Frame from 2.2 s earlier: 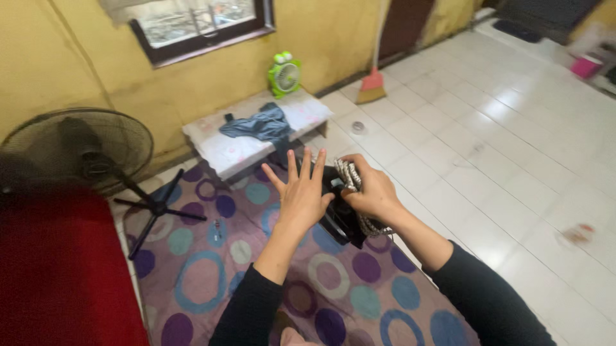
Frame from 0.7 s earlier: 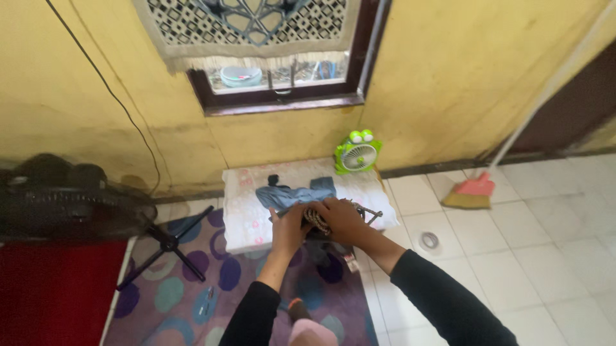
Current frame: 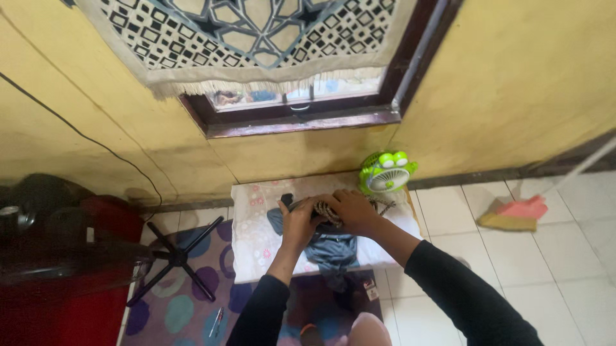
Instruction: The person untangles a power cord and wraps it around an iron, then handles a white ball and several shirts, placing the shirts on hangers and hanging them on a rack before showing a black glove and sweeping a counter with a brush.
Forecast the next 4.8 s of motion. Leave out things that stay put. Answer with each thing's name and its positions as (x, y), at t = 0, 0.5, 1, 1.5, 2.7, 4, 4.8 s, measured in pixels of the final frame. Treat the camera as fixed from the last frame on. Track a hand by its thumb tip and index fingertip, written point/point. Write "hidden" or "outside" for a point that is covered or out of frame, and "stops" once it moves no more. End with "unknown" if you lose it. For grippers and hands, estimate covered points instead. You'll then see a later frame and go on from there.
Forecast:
black iron with wrapped cord: (325, 215) (334, 176) (334, 166) (341, 171) (342, 159) hidden hidden
left hand: (325, 219)/(320, 198) (331, 181)/(322, 164) (314, 173)/(305, 160) (306, 182)/(298, 171) (277, 177)/(265, 157) outside unknown
right hand: (325, 229)/(321, 199) (343, 177)/(329, 160) (343, 165)/(329, 152) (340, 168)/(326, 158) (314, 149)/(294, 126) outside unknown

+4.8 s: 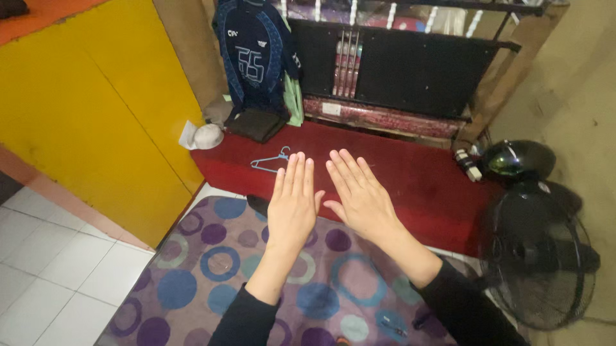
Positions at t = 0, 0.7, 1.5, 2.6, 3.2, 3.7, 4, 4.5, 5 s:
left hand: (322, 189)/(307, 157) (304, 130)/(290, 105) (242, 87)/(230, 67) (236, 25)/(223, 7) (204, 43)/(188, 29) (153, 51)/(133, 36) (147, 49)/(127, 34) (152, 48)/(135, 30) (167, 44)/(149, 26)
right hand: (327, 206)/(330, 161) (313, 133)/(311, 100) (252, 87)/(246, 60) (242, 33)/(235, 6) (210, 41)/(202, 18) (171, 29)/(163, 4) (159, 39)/(150, 16) (155, 42)/(142, 20) (167, 39)/(154, 19)

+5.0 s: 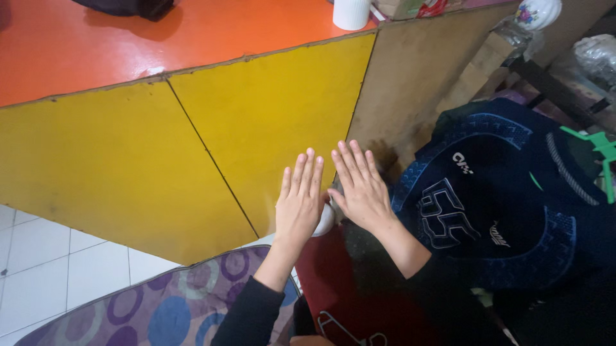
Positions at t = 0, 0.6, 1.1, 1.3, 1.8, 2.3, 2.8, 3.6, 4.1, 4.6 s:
white ball: (323, 219) (323, 219) (323, 219) (323, 219) (321, 218) (323, 212) (325, 179) (303, 323) outside outside
left hand: (325, 195)/(318, 158) (326, 214)/(315, 185) (306, 231)/(300, 210) (314, 233)/(306, 209) (318, 235)/(311, 205) (317, 230)/(311, 196) (303, 217)/(296, 172) outside outside unknown
right hand: (330, 192)/(336, 151) (350, 212)/(353, 176) (327, 233)/(321, 202) (326, 238)/(319, 204) (326, 233)/(315, 207) (328, 229)/(316, 199) (327, 223)/(328, 179) outside outside unknown

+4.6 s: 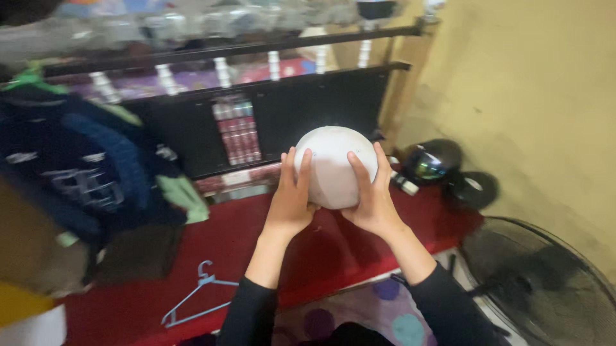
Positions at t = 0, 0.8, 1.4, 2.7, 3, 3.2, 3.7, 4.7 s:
white ball: (334, 166) (392, 152) (448, 199) outside outside outside outside outside
left hand: (315, 206)/(310, 151) (372, 177)/(382, 118) (409, 210)/(443, 159) outside outside outside outside outside
right hand: (343, 208)/(349, 156) (386, 178)/(407, 132) (424, 221)/(462, 183) outside outside outside outside outside

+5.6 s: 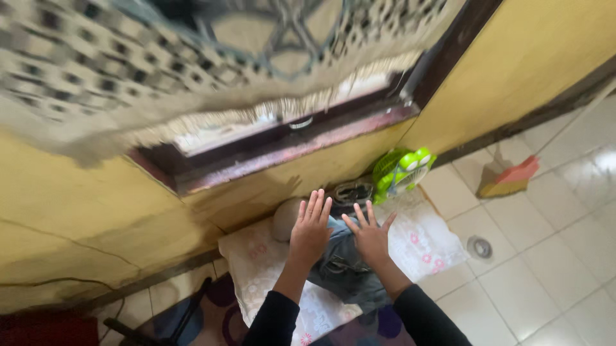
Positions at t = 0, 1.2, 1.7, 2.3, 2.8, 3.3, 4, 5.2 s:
grey-blue shirt: (346, 264) outside outside outside outside outside hidden hidden

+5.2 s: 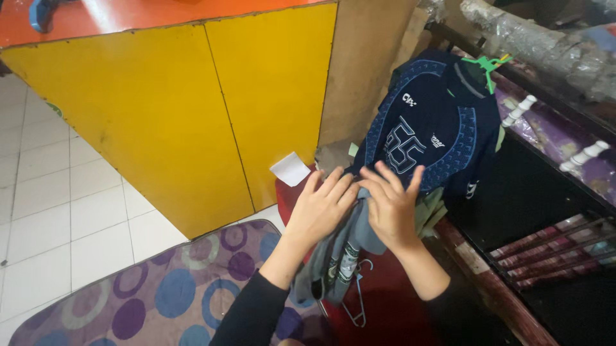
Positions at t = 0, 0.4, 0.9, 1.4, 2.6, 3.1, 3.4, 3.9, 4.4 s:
grey-blue shirt: (339, 248) (325, 240) (306, 229) (307, 221) (321, 223) (326, 246) (328, 257) (327, 245) (318, 226)
left hand: (354, 202)/(354, 184) (330, 225)/(320, 194) (284, 202)/(280, 197) (293, 186)/(292, 178) (301, 140)/(306, 144) (333, 182)/(330, 179) (351, 212)/(343, 187) (336, 180)/(332, 176) (327, 176)/(317, 166)
right hand: (373, 195)/(361, 185) (346, 178)/(333, 167) (339, 173)/(321, 166) (347, 179)/(335, 169) (332, 206)/(342, 175) (355, 193)/(345, 172) (353, 193)/(345, 171) (344, 219)/(355, 196) (386, 201)/(385, 190)

